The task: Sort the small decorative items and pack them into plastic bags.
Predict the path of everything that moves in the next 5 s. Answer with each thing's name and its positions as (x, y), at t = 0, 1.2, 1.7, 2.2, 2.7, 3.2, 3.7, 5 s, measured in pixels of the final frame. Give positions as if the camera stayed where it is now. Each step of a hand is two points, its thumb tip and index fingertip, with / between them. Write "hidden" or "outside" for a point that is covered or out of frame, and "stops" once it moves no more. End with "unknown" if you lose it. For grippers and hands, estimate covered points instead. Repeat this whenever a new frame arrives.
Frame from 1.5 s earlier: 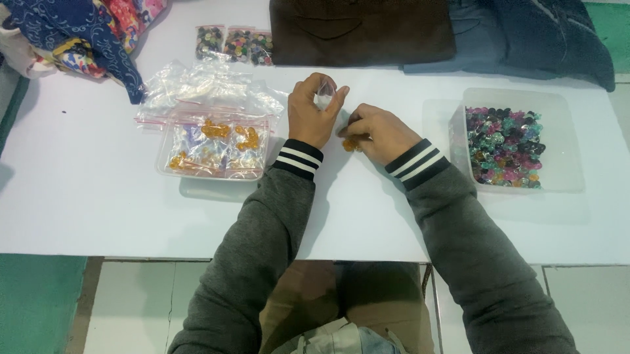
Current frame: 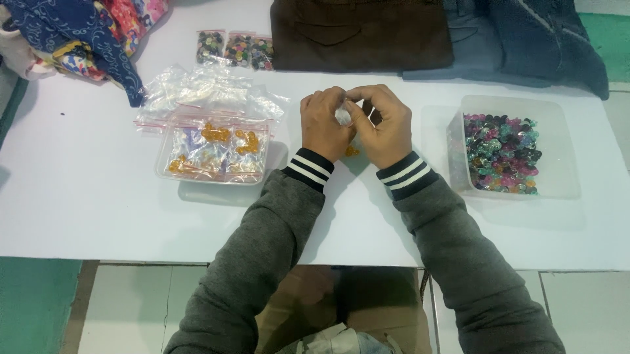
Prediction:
small clear zip bag: (343, 114) (330, 100) (340, 106) (344, 109) (333, 102) (343, 107) (354, 120) (367, 117)
orange button: (351, 150) (348, 149) (366, 107) (356, 106) hidden hidden hidden hidden
orange button: (349, 153) (349, 153) (349, 153) (349, 153) (345, 152) (371, 115) (356, 110) hidden
left hand: (352, 115)/(345, 107) (352, 92)/(334, 95) (366, 102)/(340, 107) (363, 113)/(346, 110) (356, 95)/(338, 103) (362, 102)/(343, 106) (366, 116)/(357, 114) (351, 107)/(355, 107)
right hand: (349, 99)/(348, 96) (356, 154)/(350, 147) (367, 109)/(367, 103) (359, 103)/(358, 96) (346, 156)/(350, 155) (374, 114)/(374, 110) (357, 107)/(363, 108) (354, 136)/(353, 117)

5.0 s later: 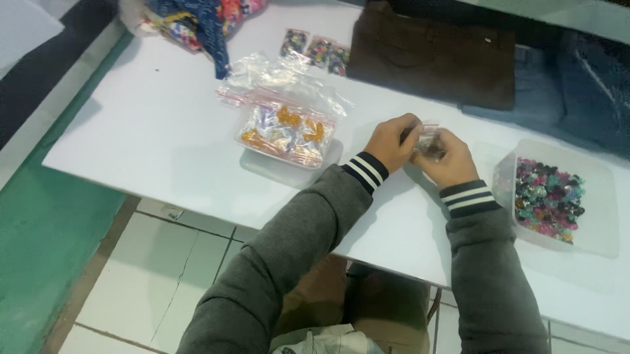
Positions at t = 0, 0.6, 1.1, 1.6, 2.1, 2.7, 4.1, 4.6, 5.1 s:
small clear zip bag: (427, 141) (440, 137) (356, 107) (264, 119) (264, 116) (304, 124) stops
left hand: (418, 127)/(421, 128) (410, 147)/(419, 117) (329, 150)/(337, 131) (268, 140)/(257, 126) (270, 146)/(262, 124) (380, 188)/(384, 175) (536, 190)/(541, 188) (539, 174)/(554, 180) (554, 184)/(567, 180)
right hand: (414, 154)/(417, 137) (435, 137)/(443, 132) (354, 106)/(362, 101) (268, 106)/(270, 93) (272, 130)/(265, 110) (390, 161)/(405, 135) (571, 202)/(551, 190) (530, 210)/(531, 205) (575, 192)/(575, 183)

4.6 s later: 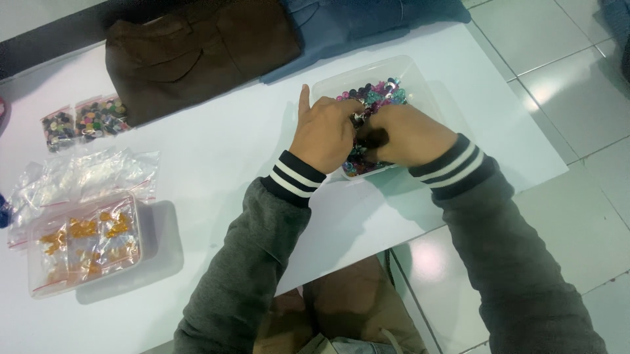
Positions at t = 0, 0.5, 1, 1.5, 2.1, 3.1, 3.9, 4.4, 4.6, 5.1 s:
left hand: (344, 118)/(362, 111) (358, 121)/(368, 107) (363, 117)/(366, 108) (353, 120)/(356, 118) (352, 131)/(352, 122) (358, 134)/(359, 128) (358, 130)/(361, 129) (362, 125)/(368, 124) (365, 120)/(372, 113) (353, 117)/(358, 103)
right hand: (361, 153)/(364, 143) (376, 118)/(373, 108) (389, 120)/(377, 118) (382, 119)/(367, 113) (401, 123)/(403, 125) (386, 121)/(382, 111) (395, 127)/(390, 120) (395, 119)/(385, 107) (391, 120)/(381, 107) (361, 119)/(356, 109)

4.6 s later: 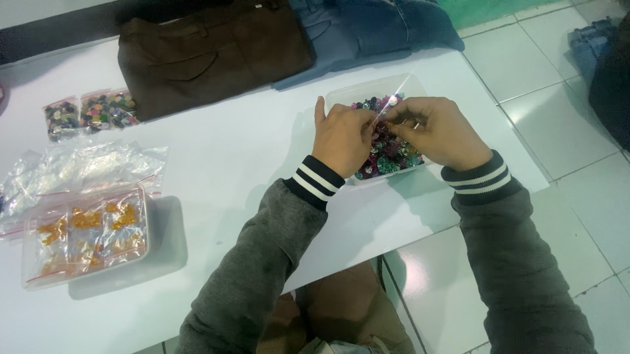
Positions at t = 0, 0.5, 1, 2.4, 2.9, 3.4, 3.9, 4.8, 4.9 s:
orange button: hidden (362, 119) (274, 141) (254, 153) stops
orange button: hidden hidden (277, 146) hidden (260, 151) stops
left hand: (368, 129)/(375, 123) (360, 125)/(365, 113) (271, 149)/(273, 142) (231, 164)/(248, 166) (365, 139)/(377, 133) (370, 127)/(370, 130) (374, 120)/(370, 127) (389, 113)/(391, 107) (390, 113)/(391, 110)
right hand: (394, 130)/(386, 118) (368, 127)/(364, 118) (282, 147)/(271, 142) (267, 158)/(256, 147) (416, 128)/(404, 131) (406, 121)/(396, 117) (404, 126)/(397, 122) (404, 105)/(387, 84) (407, 104)/(392, 89)

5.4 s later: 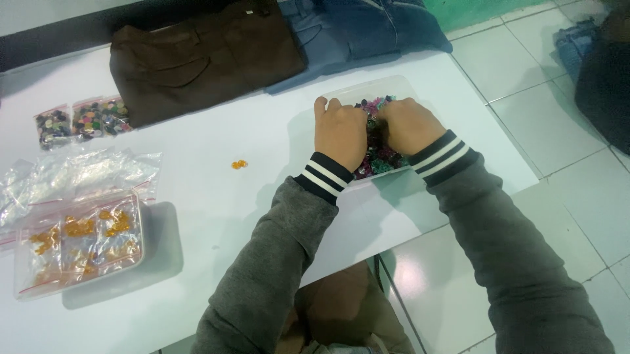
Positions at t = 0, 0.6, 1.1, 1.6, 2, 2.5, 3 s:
orange button: hidden hidden (361, 126) (377, 106) (382, 108) (335, 112) (247, 139)
left hand: (353, 126)/(355, 135) (353, 127)/(356, 133) (355, 123)/(362, 121) (363, 113)/(369, 108) (378, 117)/(381, 109) (331, 123)/(333, 108) (229, 149)/(233, 140)
right hand: (394, 131)/(382, 125) (393, 133)/(378, 126) (388, 138)/(371, 124) (383, 113)/(372, 94) (387, 115)/(379, 95) (343, 116)/(331, 100) (256, 144)/(243, 133)

